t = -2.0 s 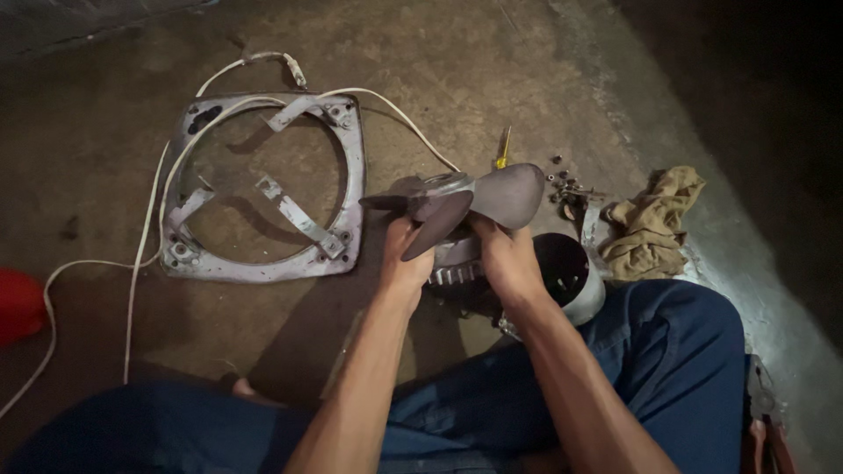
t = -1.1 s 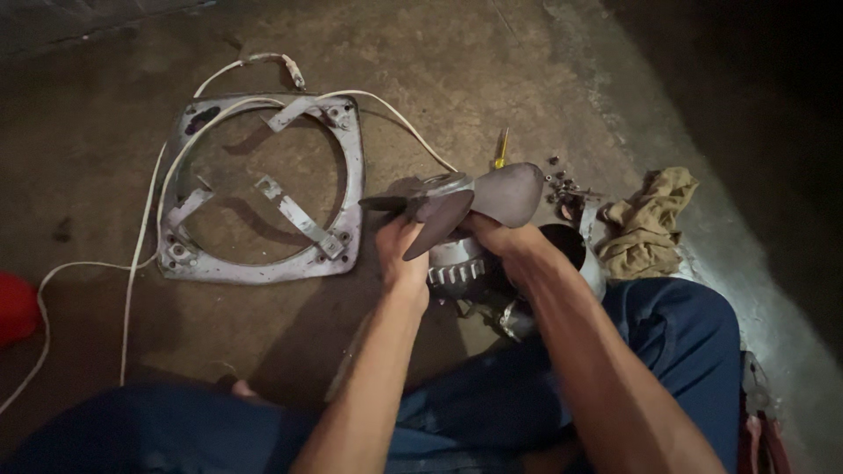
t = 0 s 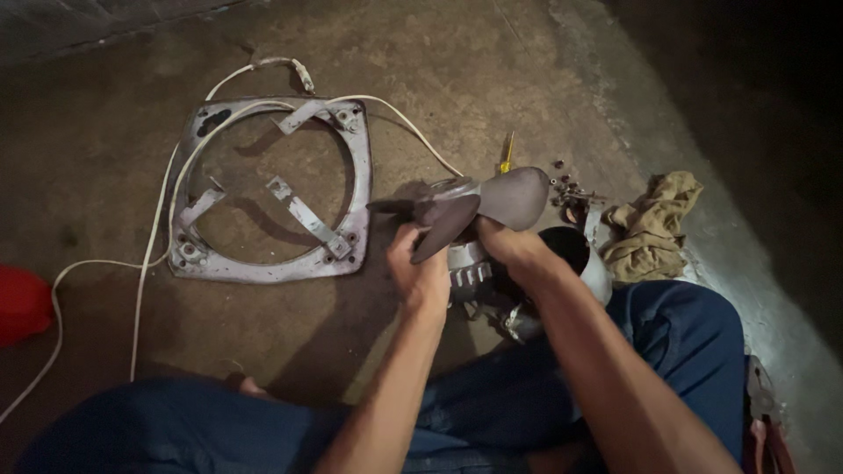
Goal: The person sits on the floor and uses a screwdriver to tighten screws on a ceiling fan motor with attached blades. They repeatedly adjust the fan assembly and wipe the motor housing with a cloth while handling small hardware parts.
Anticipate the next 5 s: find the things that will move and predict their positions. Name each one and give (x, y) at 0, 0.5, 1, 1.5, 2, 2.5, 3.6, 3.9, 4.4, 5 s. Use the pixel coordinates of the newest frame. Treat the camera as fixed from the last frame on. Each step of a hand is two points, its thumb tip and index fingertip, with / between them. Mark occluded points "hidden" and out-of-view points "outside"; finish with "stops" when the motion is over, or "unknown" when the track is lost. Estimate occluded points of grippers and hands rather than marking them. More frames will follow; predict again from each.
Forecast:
left hand: (443, 225)/(440, 228) (452, 234)/(441, 233) (435, 236)/(440, 236) (438, 230)/(444, 229) (446, 216)/(444, 211) (442, 214)/(443, 216) (435, 235)/(440, 235) (436, 230)/(439, 224) (447, 218)/(446, 210) (439, 228)/(447, 224)
right hand: (475, 208)/(462, 209) (476, 217)/(467, 219) (466, 223)/(462, 222) (475, 218)/(473, 219) (462, 221)/(457, 218) (470, 219)/(460, 218) (457, 228)/(451, 219) (477, 222)/(475, 213) (468, 216)/(463, 215) (476, 217)/(469, 212)

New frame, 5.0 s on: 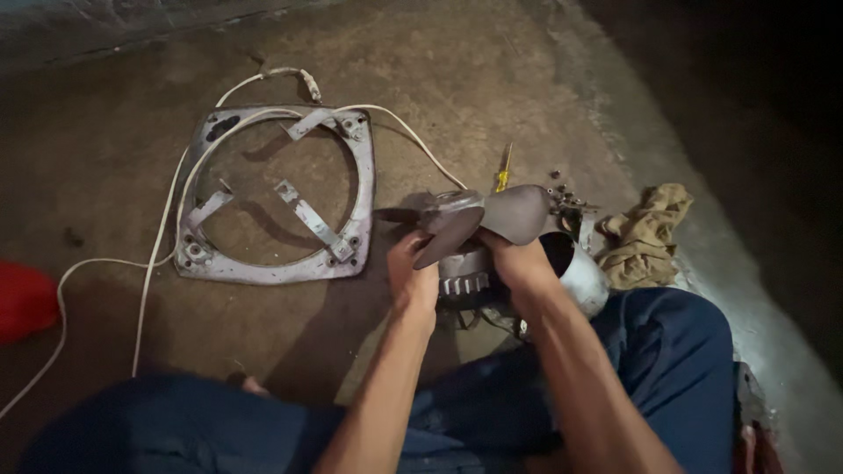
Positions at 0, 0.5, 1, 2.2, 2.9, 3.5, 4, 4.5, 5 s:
tan cloth rag: (645, 241) (645, 241) (645, 241) (645, 241) (653, 237) (631, 271) (495, 269) (469, 288) (469, 290)
left hand: (439, 236)/(446, 232) (432, 241)/(437, 239) (431, 243)/(433, 247) (443, 230)/(449, 220) (426, 245)/(430, 243) (359, 276)/(372, 292) (429, 259)/(439, 250) (432, 245)/(448, 235) (436, 247)/(448, 235)
right hand: (476, 226)/(468, 221) (469, 234)/(467, 229) (463, 238)/(460, 230) (465, 229)/(463, 228) (635, 228)/(665, 214) (653, 259)/(674, 255) (475, 274)/(483, 262) (460, 234)/(477, 223) (466, 217)/(470, 219)

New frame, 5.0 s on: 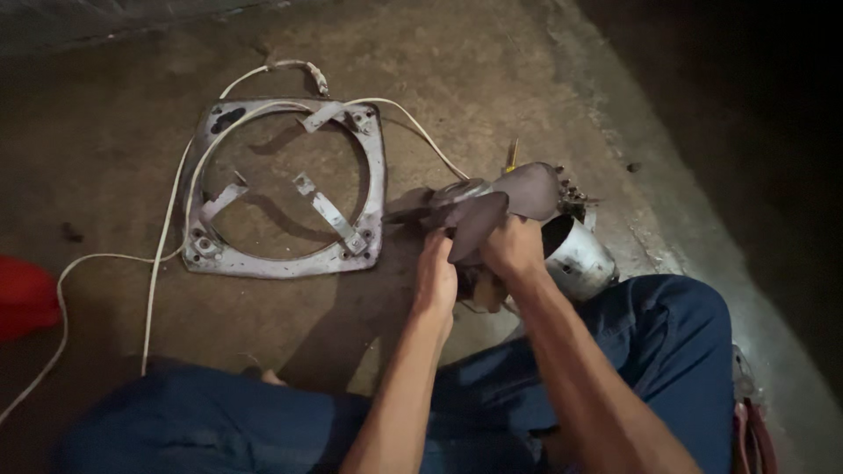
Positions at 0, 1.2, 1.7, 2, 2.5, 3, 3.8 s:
fan motor with grey blades: (481, 228) (475, 229) (473, 229) (475, 229) (479, 232) (480, 237) (514, 237)
tan cloth rag: (485, 276) (487, 278) (486, 278) (485, 277) (512, 274) (559, 326) (578, 376)
left hand: (447, 239)/(457, 228) (440, 239)/(454, 229) (440, 239)/(451, 229) (437, 238)/(442, 226) (443, 242)/(455, 227) (448, 239)/(453, 236) (476, 328)/(475, 326)
right hand: (478, 208)/(481, 211) (473, 214)/(475, 214) (473, 212)/(479, 215) (475, 213)/(484, 216) (493, 229)/(479, 215) (613, 313)/(578, 287) (600, 366)/(558, 327)

